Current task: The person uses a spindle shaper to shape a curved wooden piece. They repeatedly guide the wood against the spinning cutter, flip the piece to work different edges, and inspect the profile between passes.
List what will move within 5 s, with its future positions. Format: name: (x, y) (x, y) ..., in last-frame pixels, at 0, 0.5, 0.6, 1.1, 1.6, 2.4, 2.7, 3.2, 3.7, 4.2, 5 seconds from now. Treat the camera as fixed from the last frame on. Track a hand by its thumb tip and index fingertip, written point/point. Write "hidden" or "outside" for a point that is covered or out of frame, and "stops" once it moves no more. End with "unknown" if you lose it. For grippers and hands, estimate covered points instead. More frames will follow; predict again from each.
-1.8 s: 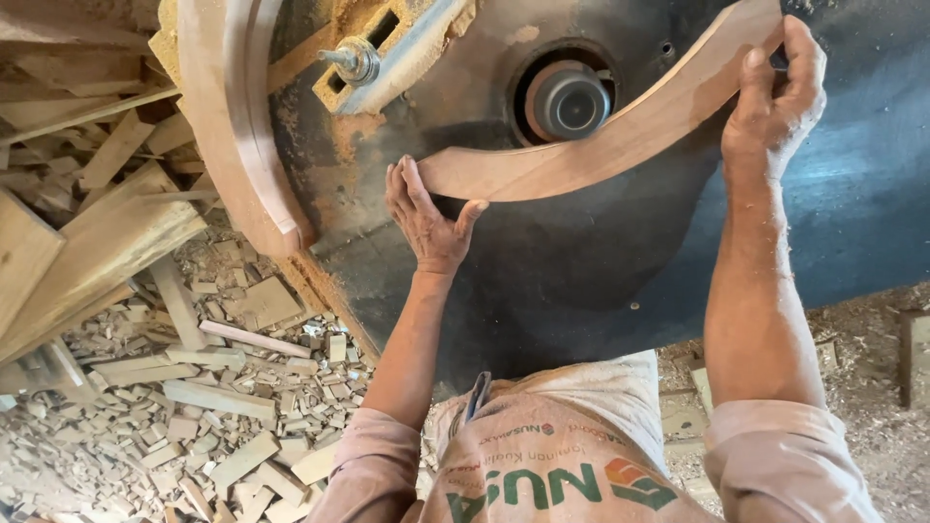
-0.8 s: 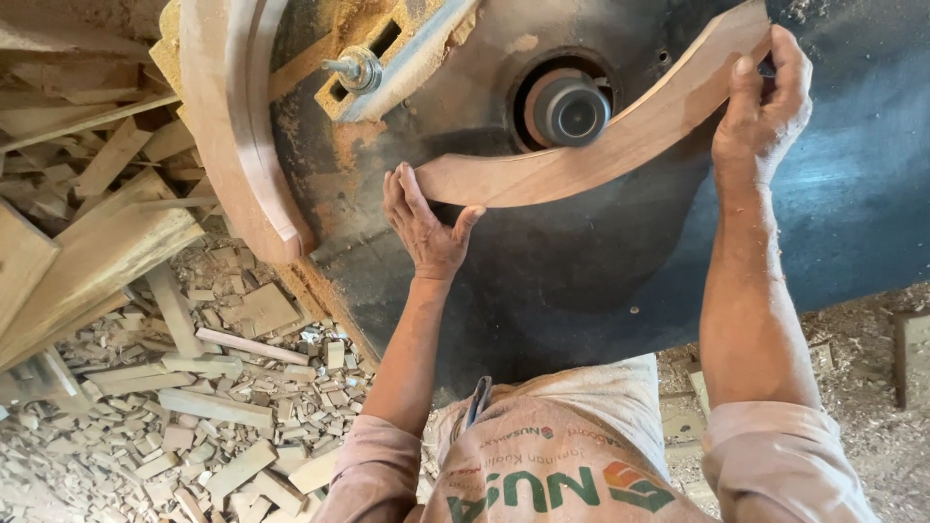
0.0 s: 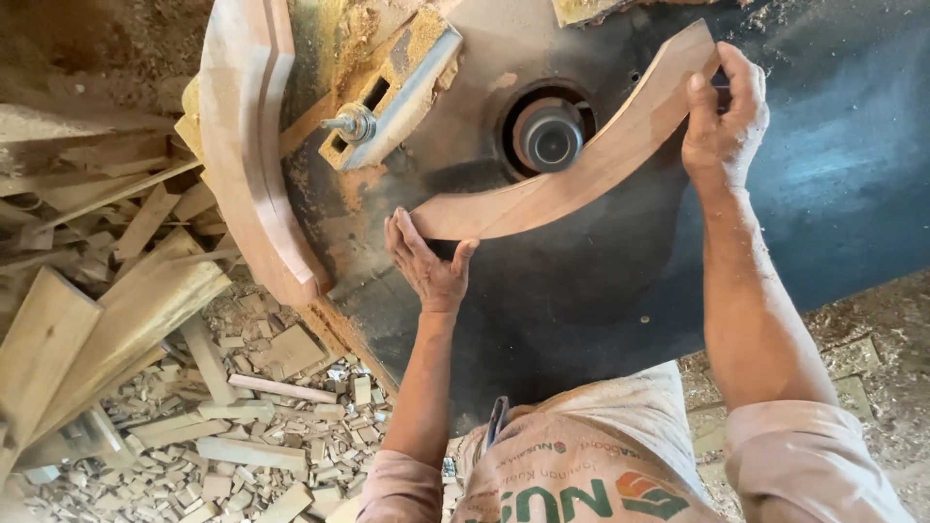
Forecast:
curved wooden piece: (593, 171) (589, 176) (589, 176) (583, 180) (578, 185) (567, 194) (562, 197) (558, 202) (554, 206) (549, 208) (545, 216)
left hand: (473, 242)/(400, 213) (471, 247)/(399, 217) (471, 246)/(398, 218) (468, 249)/(397, 221) (464, 251)/(394, 225) (457, 260)/(389, 233) (456, 262)/(387, 236) (453, 265)/(385, 238) (458, 273)/(381, 242) (454, 274)/(377, 245) (451, 281)/(376, 252)
right hand: (699, 78)/(721, 49) (694, 79)/(715, 50) (695, 79)/(714, 50) (687, 80)/(708, 53) (681, 85)/(700, 57) (670, 95)/(687, 66) (667, 97)/(684, 69) (659, 101)/(677, 74) (654, 102)/(672, 78) (649, 110)/(667, 84) (642, 119)/(659, 95)

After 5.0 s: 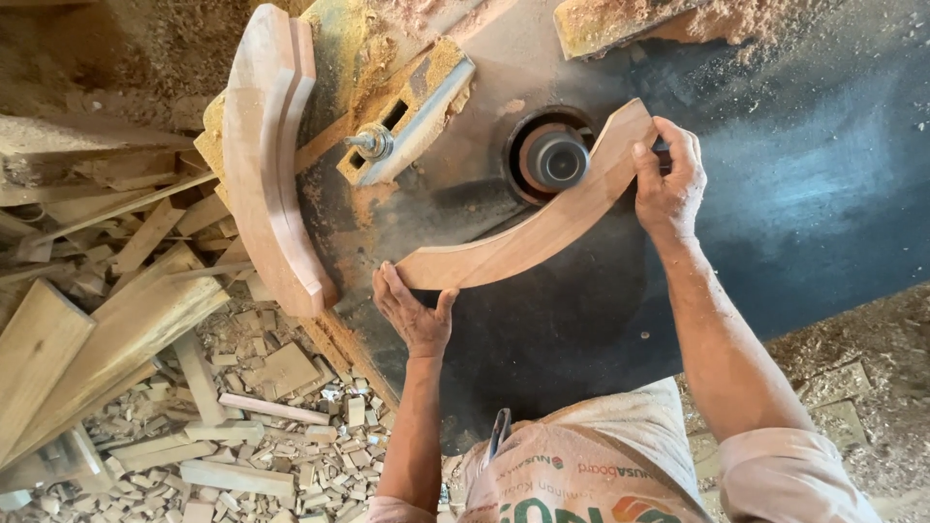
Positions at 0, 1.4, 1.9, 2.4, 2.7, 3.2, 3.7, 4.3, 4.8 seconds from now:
curved wooden piece: (551, 231) (541, 244) (540, 247) (538, 252) (536, 254) (532, 260) (533, 272) (555, 239) (551, 239)
left hand: (459, 293)/(386, 264) (455, 304)/(382, 274) (452, 307)/(381, 277) (449, 311)/(379, 280) (448, 313)/(379, 283) (445, 318)/(376, 287) (445, 327)/(377, 293) (464, 303)/(392, 272) (458, 303)/(387, 272)
right hand: (641, 143)/(657, 121) (632, 155)/(647, 133) (627, 160)/(643, 137) (624, 164)/(641, 141) (622, 167)/(638, 145) (618, 171)/(634, 150) (625, 193)/(642, 173) (642, 154)/(663, 130) (637, 153)/(655, 129)

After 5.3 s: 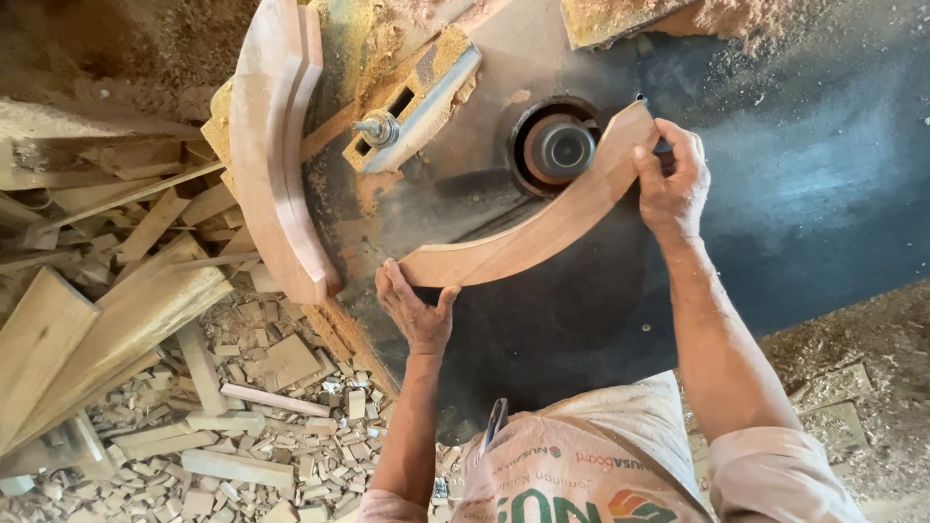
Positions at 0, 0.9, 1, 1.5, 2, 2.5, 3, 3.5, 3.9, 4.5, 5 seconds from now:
curved wooden piece: (554, 231) (563, 216) (562, 217) (558, 219) (555, 222) (550, 226) (544, 236) (538, 242) (537, 247) stops
right hand: (640, 148)/(660, 121) (653, 134)/(672, 110) (651, 135)/(671, 110) (648, 137)/(668, 112) (646, 140)/(666, 114) (641, 143)/(660, 118) (635, 151)/(655, 126) (629, 158)/(648, 135) (625, 160)/(646, 137) stops

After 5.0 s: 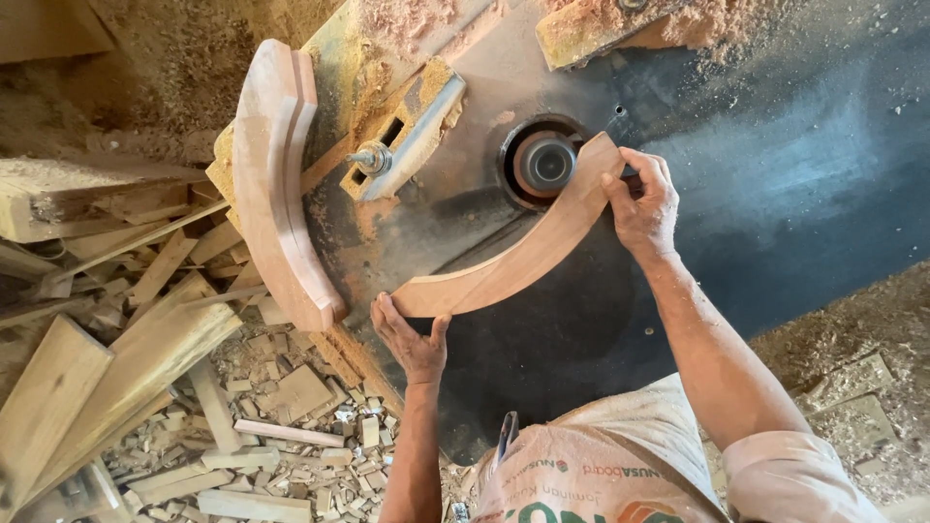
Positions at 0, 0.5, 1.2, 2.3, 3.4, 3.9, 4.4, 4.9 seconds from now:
curved wooden piece: (529, 263) (529, 266) (527, 270) (525, 274) (517, 291) (605, 346) (707, 351) (722, 337)
left hand: (449, 320)/(384, 295) (450, 323)/(383, 297) (449, 326)/(382, 300) (449, 330)/(382, 304) (440, 343)/(374, 318) (489, 401)/(450, 385) (573, 415)/(557, 386) (652, 417)/(651, 359)
right hand: (606, 174)/(624, 150) (605, 176)/(622, 153) (604, 179)/(621, 158) (602, 186)/(618, 163) (598, 217)/(615, 195) (723, 274)/(739, 252) (807, 276)/(831, 254) (748, 342)/(760, 326)

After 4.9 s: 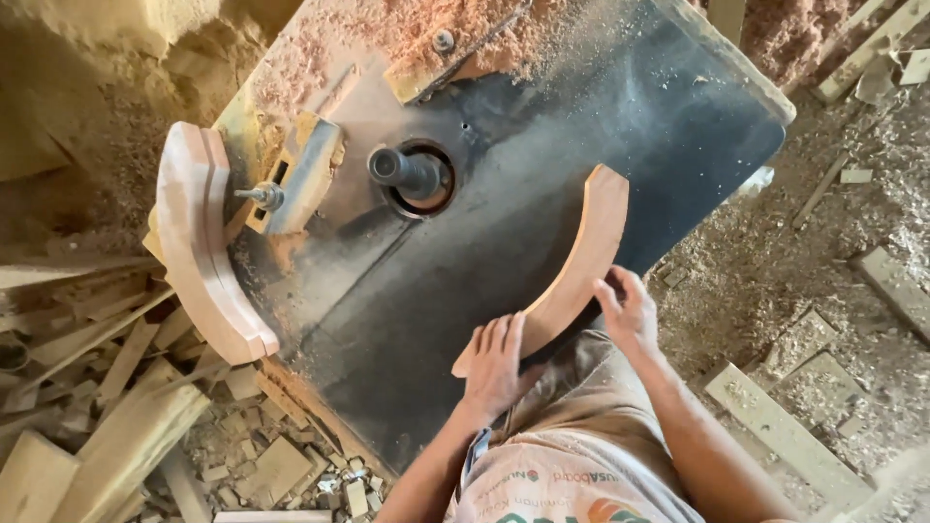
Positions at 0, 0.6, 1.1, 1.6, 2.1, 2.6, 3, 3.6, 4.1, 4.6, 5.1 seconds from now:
curved wooden piece: (578, 283) (671, 159) (569, 242) (563, 219) (537, 178) (525, 175) (521, 173) (520, 173) (515, 174) (511, 174) (507, 174)
left hand: (542, 369)/(521, 313) (658, 320)/(599, 239) (480, 325)/(449, 330) (462, 266)/(437, 276) (436, 226)/(414, 233) (423, 217)/(400, 222) (419, 213)/(395, 219) (417, 211)/(393, 219) (412, 211)/(390, 218) (409, 211)/(388, 218) (404, 212)/(382, 218)
right hand: (599, 282)/(611, 269) (648, 276)/(666, 243) (583, 261)/(551, 228) (613, 198)/(575, 159) (585, 158)/(556, 116) (574, 161)/(548, 115) (569, 162)/(546, 116) (568, 159)/(544, 114) (560, 160)/(538, 115) (555, 160)/(535, 115) (551, 159)/(529, 114)

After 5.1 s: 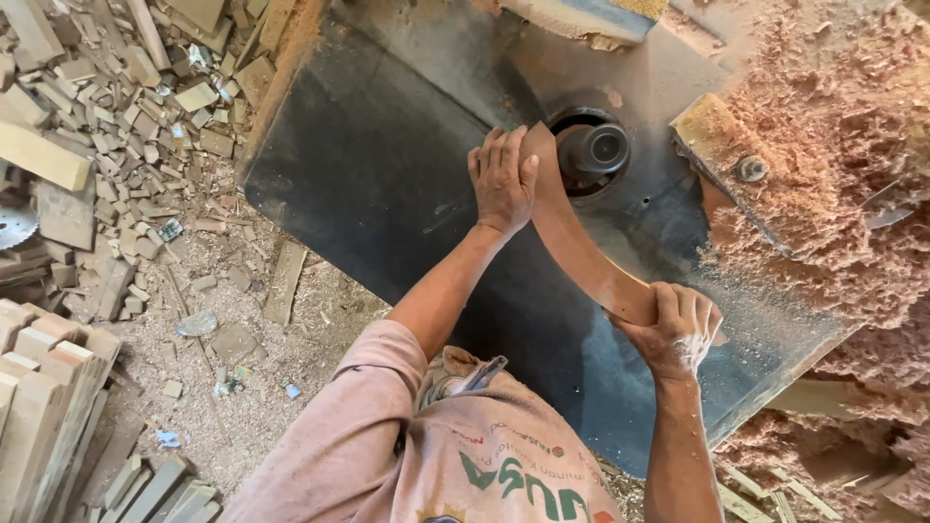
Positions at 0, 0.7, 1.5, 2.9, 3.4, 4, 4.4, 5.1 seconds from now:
curved wooden piece: (589, 272) (585, 254) (556, 268) (595, 370) (603, 378) (606, 389) (578, 378) (541, 467)
left hand: (535, 157)/(525, 128) (532, 139)/(523, 110) (482, 189)/(463, 122) (433, 355)/(475, 349) (439, 348)/(477, 353) (447, 320)/(493, 307) (451, 327)/(487, 322) (451, 451)/(491, 414)
right hand: (607, 311)/(654, 287) (604, 298)/(652, 273) (604, 298)/(618, 287) (492, 353)/(517, 363) (489, 356)/(514, 369) (486, 328)/(534, 383) (460, 381)/(489, 409) (472, 465)/(459, 435)

